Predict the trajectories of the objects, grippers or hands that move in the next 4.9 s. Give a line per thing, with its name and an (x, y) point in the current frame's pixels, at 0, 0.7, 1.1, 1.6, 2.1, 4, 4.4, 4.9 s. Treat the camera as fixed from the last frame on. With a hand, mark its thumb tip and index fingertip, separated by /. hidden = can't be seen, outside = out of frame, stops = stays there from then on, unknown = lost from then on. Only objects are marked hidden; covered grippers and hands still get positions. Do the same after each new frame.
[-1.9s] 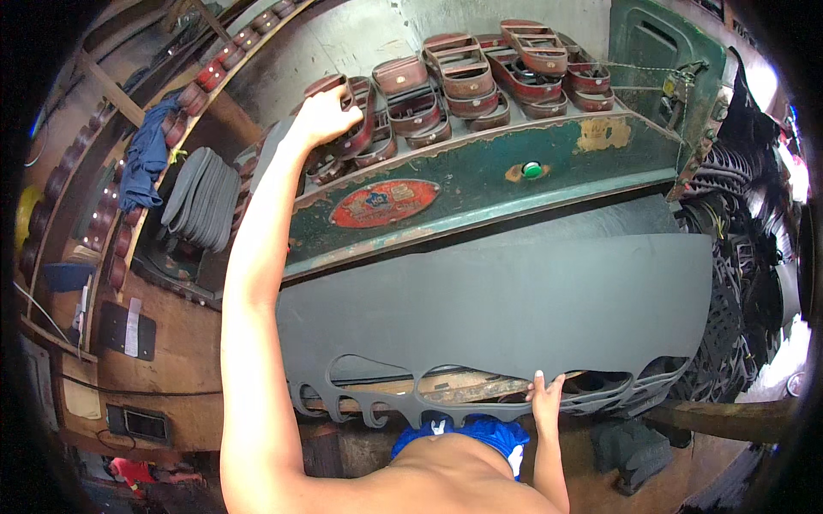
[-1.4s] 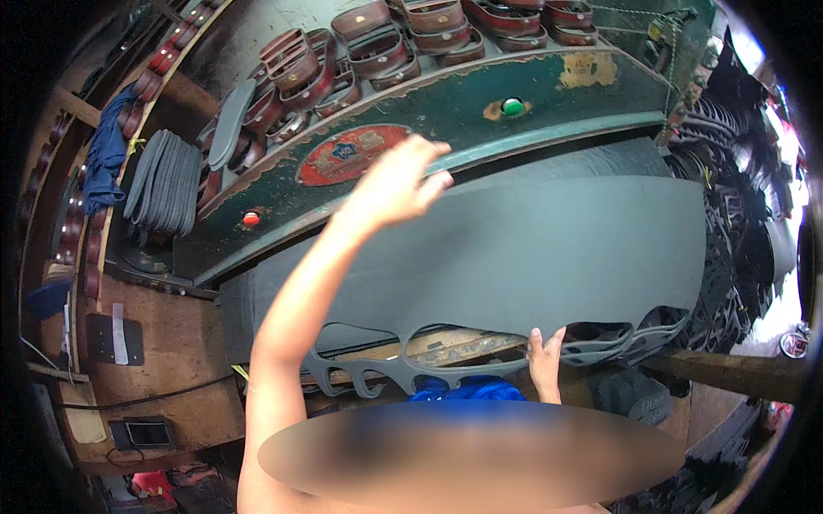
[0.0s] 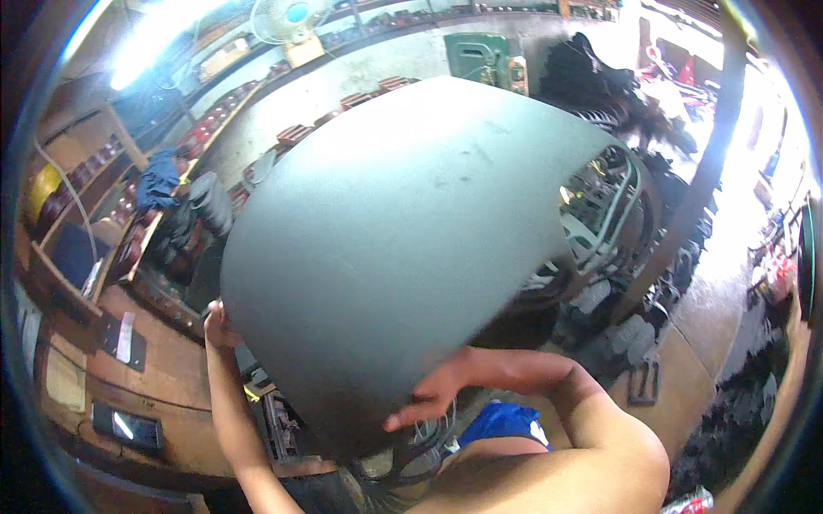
stack of large grey rubber sheets with cutouts: (405, 251) (515, 262) (579, 307) (609, 340) (573, 399) (254, 370) (291, 290) (385, 296)
left hand: (225, 311)/(234, 293) (533, 450)/(523, 425) (613, 431)/(603, 399) (618, 481)/(611, 469) outside unknown
right hand: (390, 426)/(389, 407) (513, 339)/(497, 335) (544, 328)/(511, 330) (620, 404)/(580, 398) (643, 444)/(595, 438) (484, 272)/(486, 249) (441, 163)/(415, 121) (421, 247)/(422, 231)

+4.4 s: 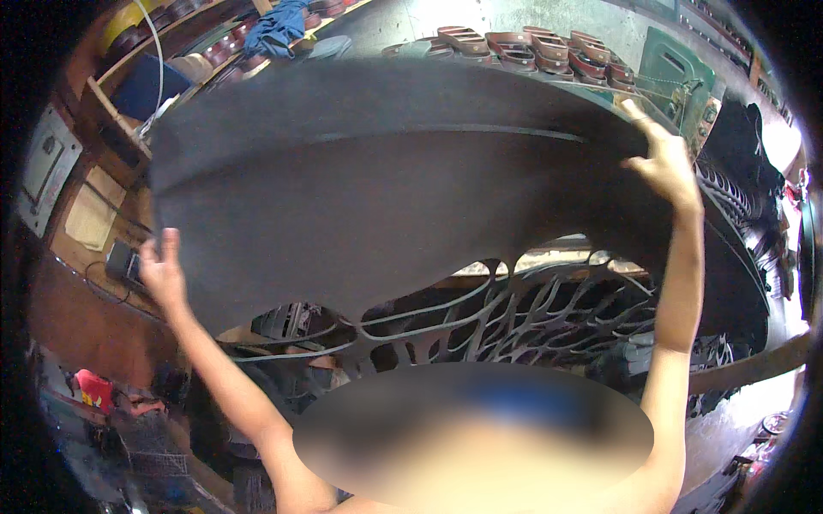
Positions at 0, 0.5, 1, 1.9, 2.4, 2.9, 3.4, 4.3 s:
stack of large grey rubber sheets with cutouts: (411, 218) (485, 256) (514, 265) (507, 246) (457, 247) (457, 248) (476, 245) (480, 238)
left hand: (172, 229)/(157, 237) (309, 245)/(291, 248) (312, 255)/(302, 260) (306, 244)/(291, 241) (303, 276)/(295, 267) (306, 273)/(298, 263) (329, 256)/(318, 246) (328, 255)/(317, 245)
right hand: (629, 164)/(627, 105) (547, 221)/(556, 205) (577, 276)/(610, 290) (558, 237)/(589, 244) (569, 245)/(596, 241) (584, 256)/(598, 256) (607, 252)/(621, 256) (535, 239)/(546, 226)

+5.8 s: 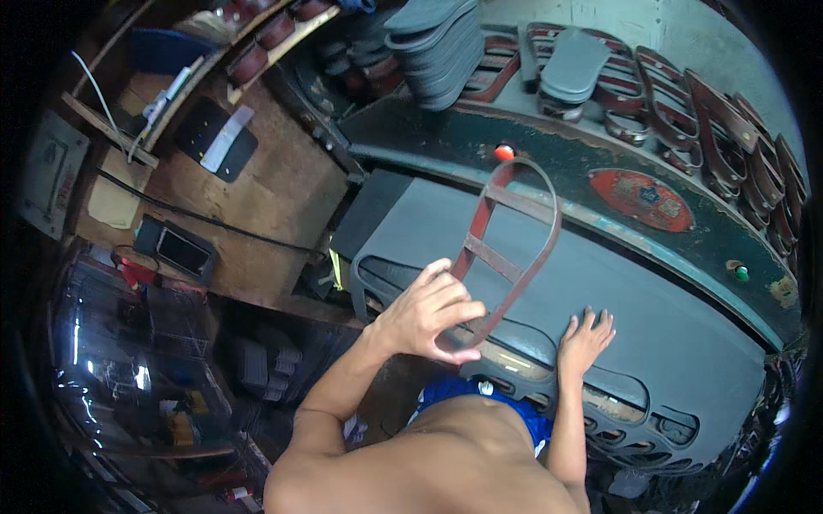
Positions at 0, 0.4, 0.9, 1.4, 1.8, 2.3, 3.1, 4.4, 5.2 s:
stack of large grey rubber sheets with cutouts: (566, 315) (566, 315) (566, 315) (566, 315) (566, 315) (566, 315) (566, 315) (522, 301) (546, 287)
sole-shaped steel cutting die with three crossbars: (502, 254) (454, 254) (448, 255) (433, 254) (444, 260) (430, 261) (429, 251) (424, 250) (439, 201)
left hand: (479, 353)/(483, 307) (416, 290)/(431, 274) (395, 268)/(386, 255) (389, 257)/(390, 242) (393, 289)/(400, 273) (436, 268)/(428, 255) (383, 267)/(384, 237) (383, 262)/(382, 234) (494, 180)/(497, 153)
right hand: (575, 320)/(591, 310) (522, 295)/(535, 280) (493, 297)/(513, 264) (464, 286)/(489, 251) (482, 267)/(491, 253) (504, 267)/(502, 258) (467, 287)/(484, 256) (468, 289)/(481, 260) (759, 277)/(769, 284)

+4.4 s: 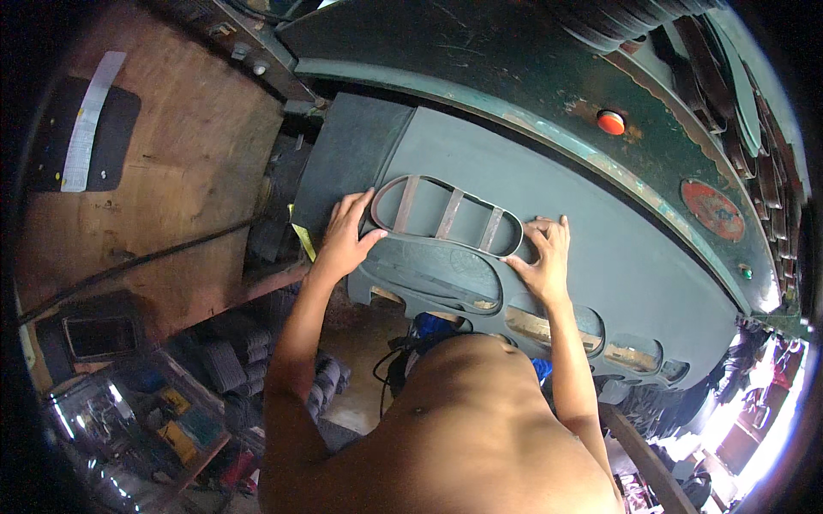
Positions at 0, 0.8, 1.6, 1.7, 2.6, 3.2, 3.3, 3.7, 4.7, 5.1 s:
stack of large grey rubber sheets with cutouts: (540, 251) (583, 251) (583, 251) (583, 251) (564, 235) (561, 229) (560, 230) (581, 243) (577, 266) (564, 274)
sole-shaped steel cutting die with three crossbars: (447, 216) (474, 150) (474, 150) (474, 150) (474, 150) (474, 150) (474, 150) (474, 150) (474, 150) (440, 228)
left hand: (378, 231)/(372, 191) (593, 153)/(616, 126) (633, 129)/(642, 96) (634, 129)/(642, 95) (634, 131)/(652, 99) (523, 221)/(513, 218) (522, 216)/(512, 215) (522, 224)/(510, 221) (511, 262)/(497, 264) (330, 219)/(351, 206)
right hand: (505, 260)/(521, 225) (755, 276)/(759, 280) (760, 273)/(765, 282) (760, 273)/(765, 282) (561, 292)/(586, 255) (562, 288)/(581, 261) (563, 286)/(581, 261) (556, 278)/(579, 258) (550, 302)/(568, 291) (469, 289)/(478, 257)

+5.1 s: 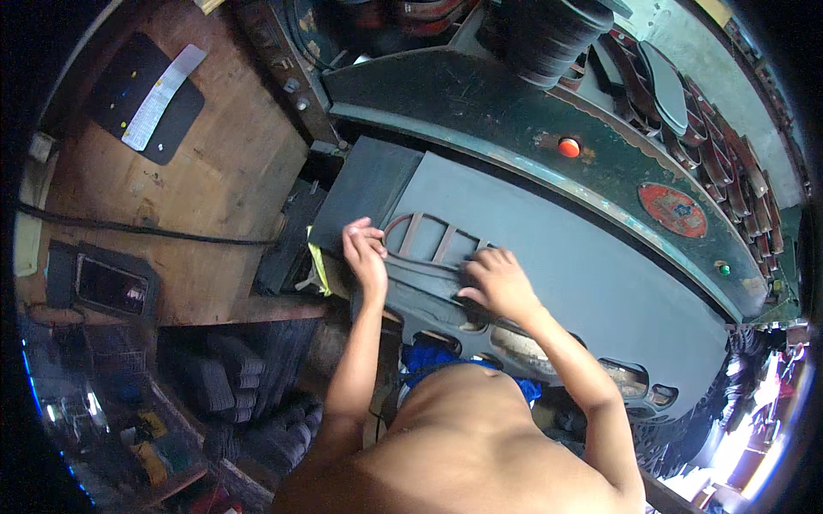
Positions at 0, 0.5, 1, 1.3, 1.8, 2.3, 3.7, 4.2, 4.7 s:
stack of large grey rubber sheets with cutouts: (547, 276) (547, 276) (547, 276) (547, 276) (547, 276) (547, 276) (555, 295) (582, 282) (582, 282)
sole-shaped steel cutting die with three crossbars: (441, 244) (439, 243) (518, 242) (534, 271) (509, 268) (489, 223) (466, 217) (478, 205) (478, 205)
left hand: (352, 228)/(370, 221) (334, 229)/(344, 216) (392, 222)/(403, 217) (465, 249)/(505, 254) (492, 289)/(483, 259) (482, 228)/(468, 209) (400, 228)/(399, 204) (473, 209)/(479, 186) (600, 162)/(602, 130)
right hand: (464, 294)/(472, 268) (465, 258)/(478, 264) (560, 242)/(532, 247) (554, 304)/(536, 275) (533, 301)/(531, 285) (529, 297)/(514, 293) (499, 268)/(523, 239) (670, 283)/(675, 278) (737, 275)/(744, 286)

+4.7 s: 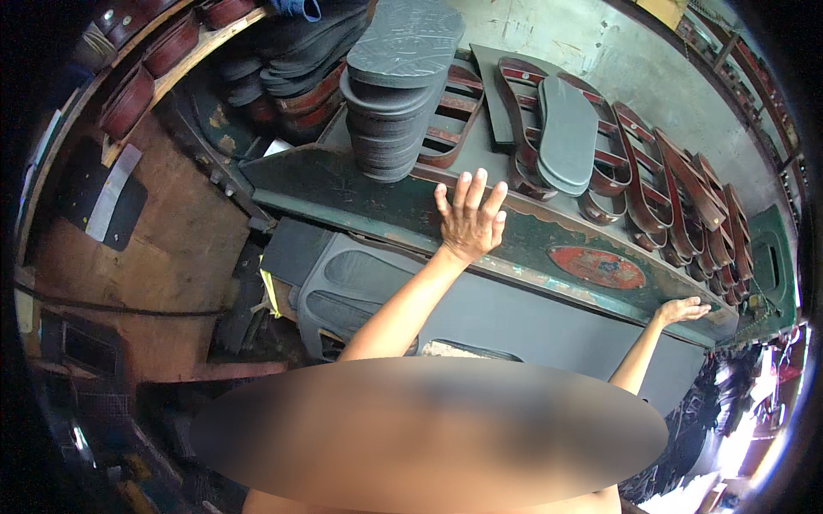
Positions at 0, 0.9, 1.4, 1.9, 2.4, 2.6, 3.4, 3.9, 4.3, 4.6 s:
stack of large grey rubber sheets with cutouts: (502, 321) (492, 341) (484, 339) (499, 347) (508, 348) (518, 347) (505, 334) (488, 334) stops
sole-shaped steel cutting die with three crossbars: (384, 266) (384, 266) (384, 266) (384, 266) (384, 266) (384, 266) (384, 266) (384, 266) (377, 285) (375, 284)
left hand: (501, 214)/(500, 183) (441, 286)/(443, 261) (418, 356)/(412, 355) (416, 353)/(412, 354) (421, 353)/(405, 347) (421, 348)/(406, 344) (434, 354)/(420, 348) (367, 303)/(376, 312) (329, 268)/(345, 265) (327, 267)/(339, 262)
right hand: (699, 298)/(710, 306) (468, 398)/(479, 374) (456, 403)/(473, 375) (454, 398)/(473, 373) (450, 393)/(472, 369) (450, 390)/(473, 366) (460, 391)/(489, 367) (418, 342)/(424, 313) (413, 319)/(416, 310) (408, 309)/(413, 302)

